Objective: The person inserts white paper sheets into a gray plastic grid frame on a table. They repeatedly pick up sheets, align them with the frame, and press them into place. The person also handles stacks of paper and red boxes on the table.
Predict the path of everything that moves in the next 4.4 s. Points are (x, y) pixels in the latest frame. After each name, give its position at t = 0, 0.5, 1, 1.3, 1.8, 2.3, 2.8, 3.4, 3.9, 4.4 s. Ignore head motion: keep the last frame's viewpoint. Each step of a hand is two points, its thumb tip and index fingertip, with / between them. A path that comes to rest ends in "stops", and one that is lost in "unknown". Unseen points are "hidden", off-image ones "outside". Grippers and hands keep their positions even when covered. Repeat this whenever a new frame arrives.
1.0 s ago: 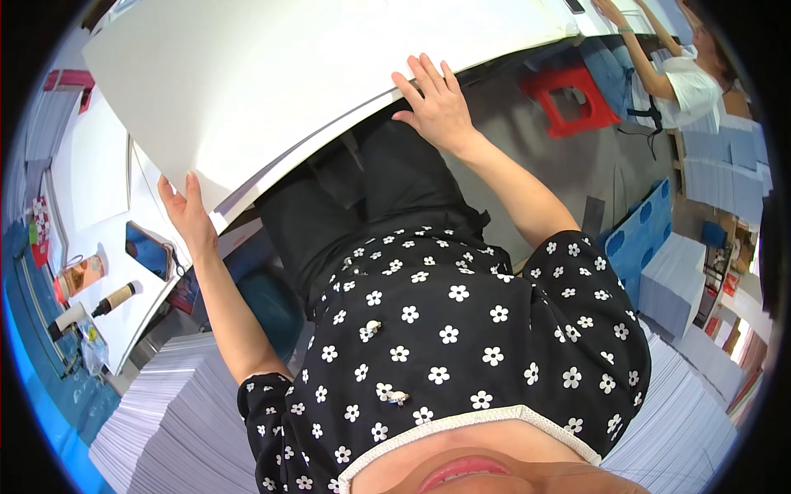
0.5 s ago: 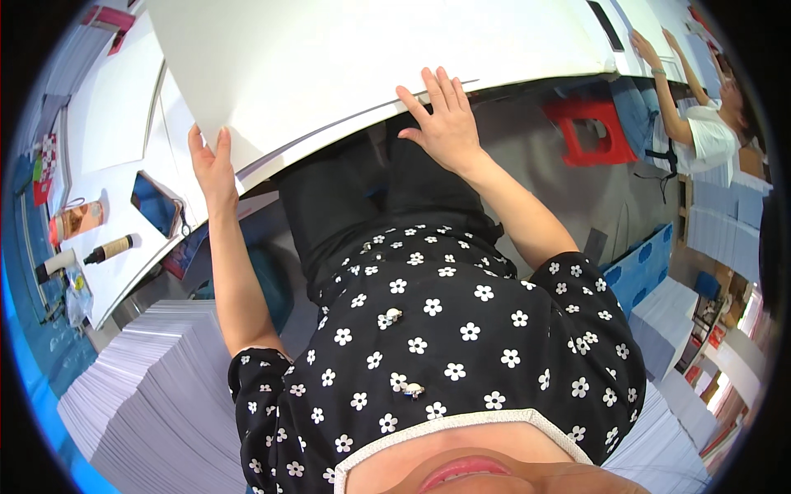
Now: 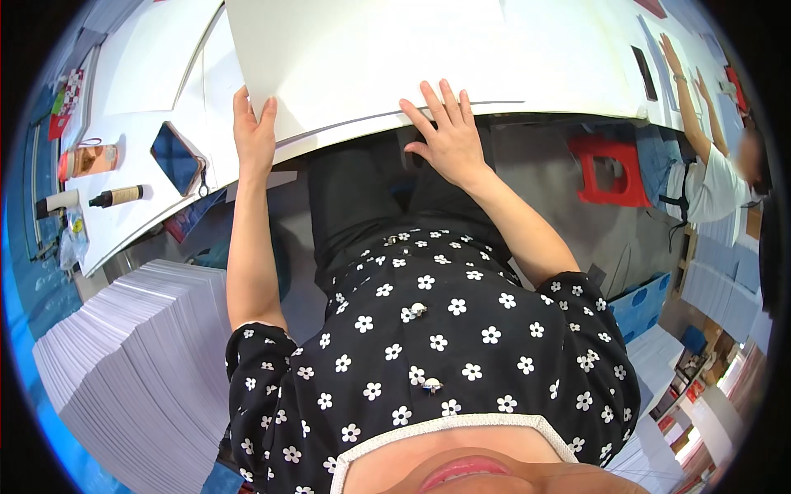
large white paper sheet: (365, 43) (366, 45) (369, 44) (372, 49) (360, 26) (372, 24) (392, 39) (389, 50) (375, 53) (376, 58)
left hand: (273, 98)/(260, 81) (274, 105)/(263, 88) (278, 106)/(262, 88) (275, 110)/(256, 91) (260, 114)/(246, 95) (250, 116)/(236, 95) (268, 130)/(253, 108) (263, 135)/(253, 114) (261, 138)/(251, 116) (277, 138)/(275, 103)
right hand: (410, 150)/(402, 102) (413, 146)/(406, 102) (415, 146)/(407, 102) (370, 159)/(369, 106) (310, 170)/(298, 137) (501, 92)/(501, 91) (514, 115)/(524, 107) (491, 70)/(503, 62) outside outside

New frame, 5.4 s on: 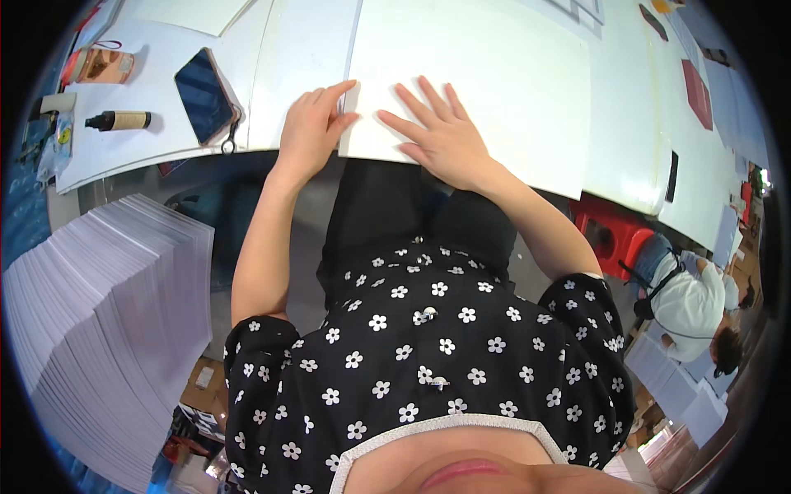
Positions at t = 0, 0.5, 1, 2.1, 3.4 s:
large white paper sheet: (470, 80) (494, 83) (465, 62) (455, 69) (455, 69)
gray grid frame: (575, 10) (575, 10) (575, 10) outside (522, 89)
left hand: (353, 117)/(351, 85) (374, 159)/(382, 128) (341, 144)/(350, 120) (322, 104)/(302, 82) (303, 84)/(297, 71)
right hand: (404, 148)/(383, 113) (429, 189)/(441, 153) (558, 181)/(574, 166) outside (487, 158)/(497, 98)

